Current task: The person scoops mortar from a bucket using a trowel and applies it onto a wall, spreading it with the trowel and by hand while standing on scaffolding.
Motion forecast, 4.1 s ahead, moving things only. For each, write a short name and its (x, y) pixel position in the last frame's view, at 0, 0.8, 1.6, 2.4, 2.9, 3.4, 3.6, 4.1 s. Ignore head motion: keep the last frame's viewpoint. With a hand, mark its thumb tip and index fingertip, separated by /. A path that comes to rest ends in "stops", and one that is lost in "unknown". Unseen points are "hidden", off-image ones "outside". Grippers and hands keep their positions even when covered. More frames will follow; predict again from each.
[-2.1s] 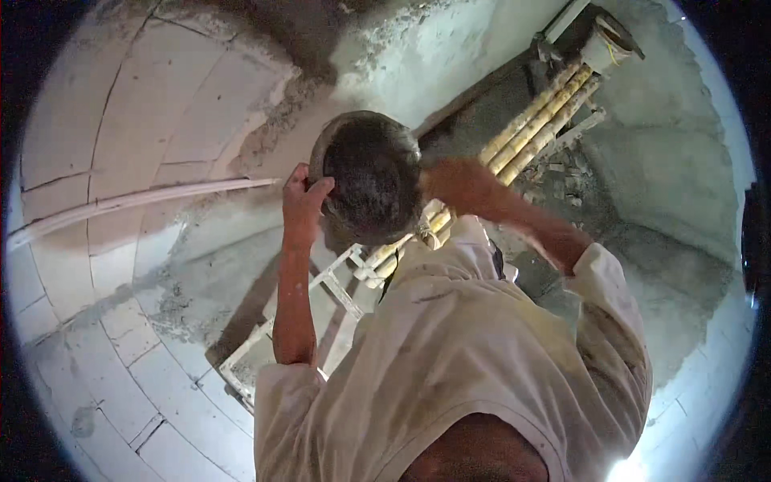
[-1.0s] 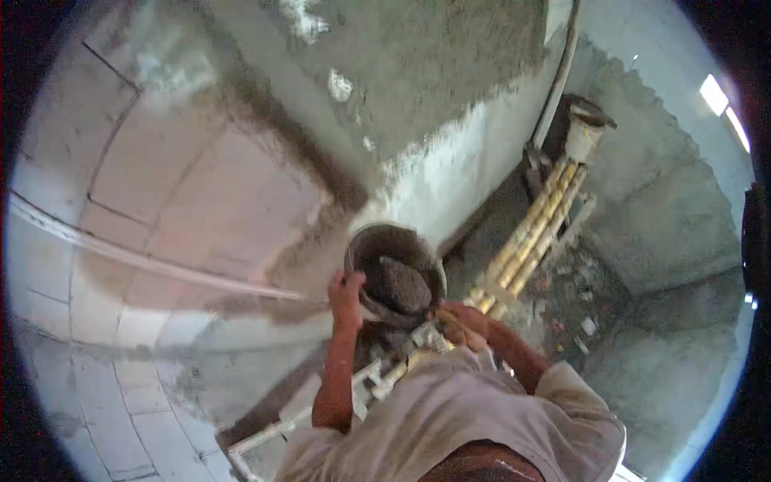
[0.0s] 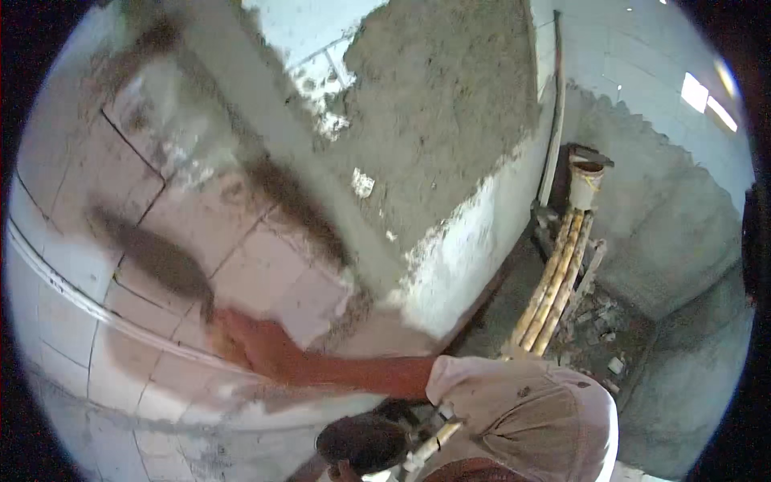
mortar-coated bucket: (363, 443) (401, 354) (422, 350) (385, 383) (339, 424) (340, 450) (351, 463) (348, 394)
trowel with wooden handle: (166, 265) (421, 352) (430, 368) (409, 377) hidden (223, 157) (221, 433) (380, 378)
left hand: (344, 457)/(341, 455) (380, 348)/(370, 368) (380, 345)/(378, 367) (342, 375)/(343, 378) (303, 425)/(310, 422) (313, 452)/(320, 452) (318, 450)/(325, 449) (324, 393)/(322, 405)
right hand: (231, 320)/(224, 291) (469, 361)/(453, 353) (459, 372)/(462, 373) (436, 394)/(424, 397) (718, 216)/(728, 228) (240, 193)/(249, 174) (299, 446)/(279, 421) (424, 398)/(420, 383)

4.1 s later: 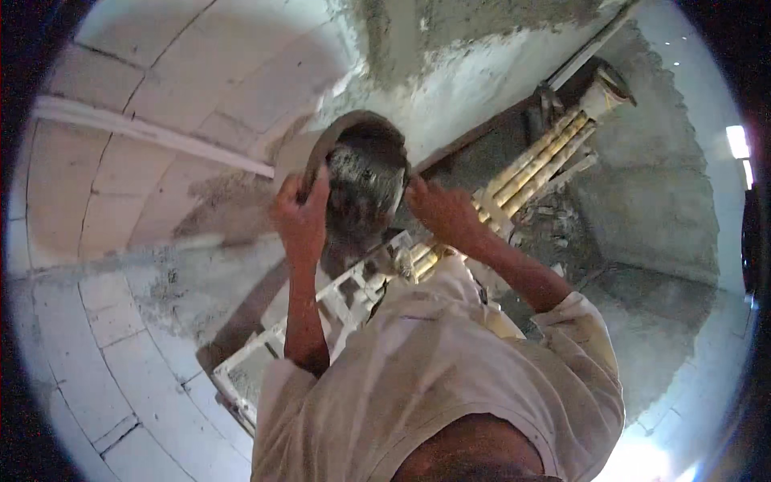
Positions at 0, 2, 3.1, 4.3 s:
mortar-coated bucket: (349, 175) (304, 278) (337, 221) (384, 222)
trowel with wooden handle: (376, 175) outside (355, 228) (383, 246)
left hand: (320, 170)/(311, 189) (272, 282)/(273, 281) (277, 203)/(272, 228) (354, 192)/(327, 217)
right hand: (422, 207)/(420, 190) outside (401, 238)/(399, 217) (435, 282)/(414, 262)

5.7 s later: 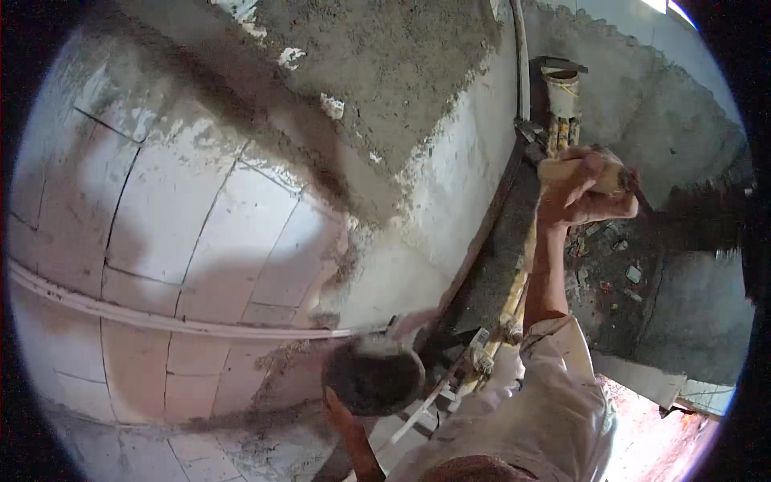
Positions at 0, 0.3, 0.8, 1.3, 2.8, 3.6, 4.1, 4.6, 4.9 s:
mortar-coated bucket: (373, 377) (378, 416) (403, 373) (386, 305) (371, 391) (375, 309) (384, 317) (400, 312) (399, 302)
trowel with wooden handle: (675, 212) (377, 164) (430, 300) (408, 323) (352, 111) (401, 302) (406, 340) (412, 345) (399, 329)
left hand: (333, 390)/(330, 384) (343, 430)/(345, 430) (356, 376)/(363, 382) (349, 307)/(350, 323) (341, 411)/(340, 408) (336, 314)/(336, 331) (335, 315)/(336, 338) (369, 308)/(358, 334) (339, 305)/(346, 322)
right hand: (594, 159)/(610, 161) (418, 209)/(423, 192) (486, 338)/(480, 318) (460, 341)/(447, 332) (394, 169)/(401, 156) (439, 325)/(436, 312) (452, 340)/(444, 325) (439, 345)/(436, 357) (445, 332)/(431, 352)

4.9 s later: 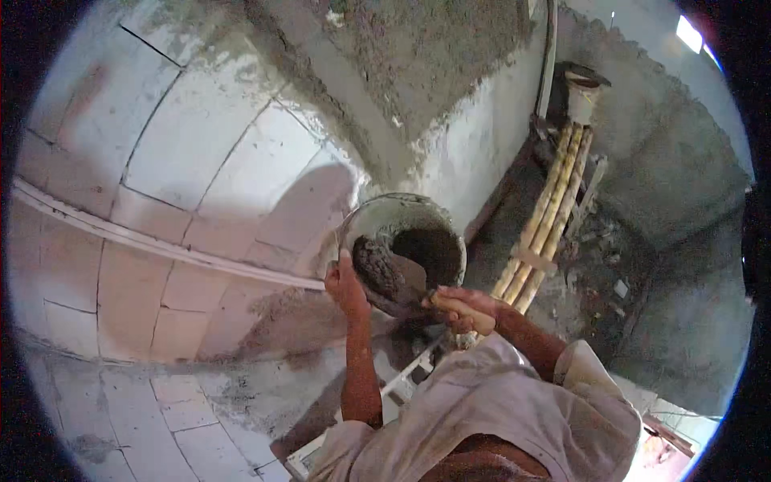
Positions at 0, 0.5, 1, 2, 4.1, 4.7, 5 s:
mortar-coated bucket: (402, 254) (357, 309) (360, 361) (391, 240) (412, 310) (468, 303) (545, 330)
trowel with wooden handle: (400, 280) (677, 106) (410, 250) (405, 234) (405, 214) (477, 264) (569, 327)
left hand: (345, 249)/(349, 267) (315, 319)/(318, 318) (339, 384)/(323, 380) (366, 236)/(353, 261) (392, 292)/(382, 300) (411, 248)/(407, 241) (412, 223)/(409, 223)
right hand: (442, 287)/(427, 306) (584, 106)/(595, 93) (437, 283)/(434, 265) (435, 259)/(441, 246) (424, 266)/(427, 249) (463, 289)/(472, 278) (561, 342)/(568, 335)

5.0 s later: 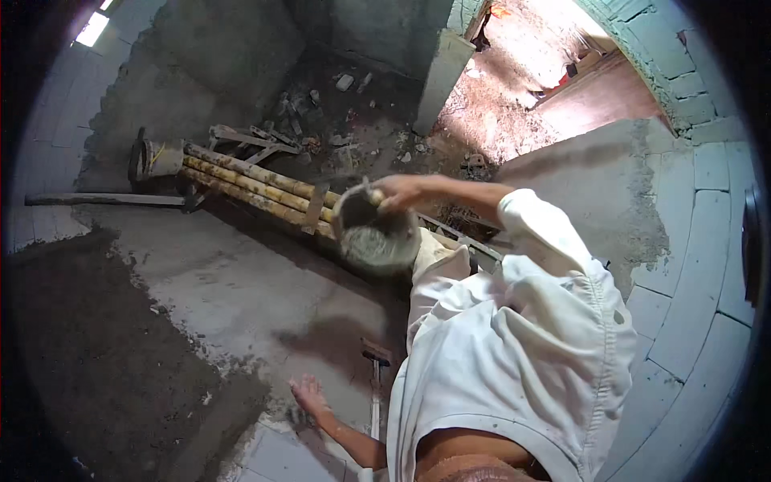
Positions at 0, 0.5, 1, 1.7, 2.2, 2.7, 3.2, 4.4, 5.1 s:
mortar-coated bucket: (376, 229) (476, 59) hidden hidden hidden hidden hidden hidden hidden
trowel with wooden handle: (370, 196) (479, 106) (420, 215) (425, 215) (413, 212) (413, 232) (387, 247) (402, 267) (457, 228)
left hand: (290, 380)/(293, 374) (359, 387)/(367, 372) (342, 419)/(332, 423) outside outside unknown
right hand: (388, 206)/(381, 193) (510, 105)/(515, 95) (428, 232)/(429, 220) (424, 240)/(427, 232) (429, 240)/(425, 234) (433, 245)/(434, 240) (413, 252)/(411, 249) (439, 260)/(430, 258) (445, 244)/(443, 243)

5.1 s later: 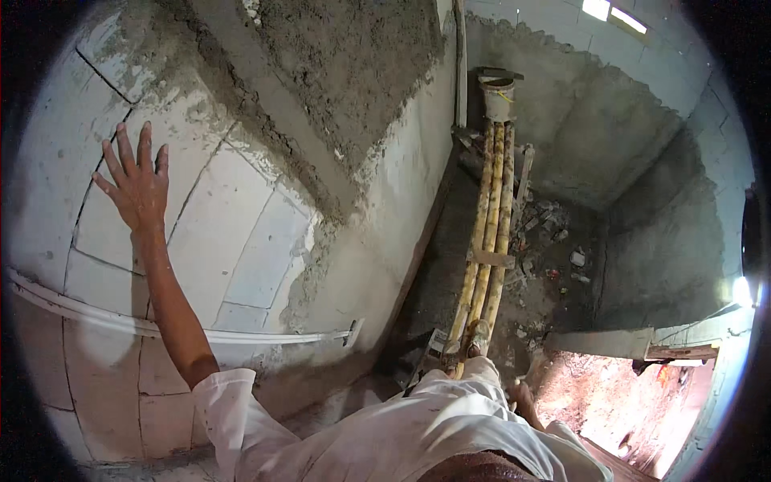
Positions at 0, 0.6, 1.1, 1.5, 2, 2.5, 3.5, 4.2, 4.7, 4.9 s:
trowel with wooden handle: (520, 383) (505, 413) (495, 408) (500, 402) (491, 314) (460, 347) (479, 344) stops
right hand: (506, 377)/(504, 375) (514, 406)/(513, 406) (502, 407)/(502, 406) (502, 404)/(503, 404) (492, 339)/(497, 336) (458, 360)/(463, 356) (486, 363)/(485, 364) (498, 360)/(490, 362) (495, 362)/(489, 361) (492, 362)/(488, 364)

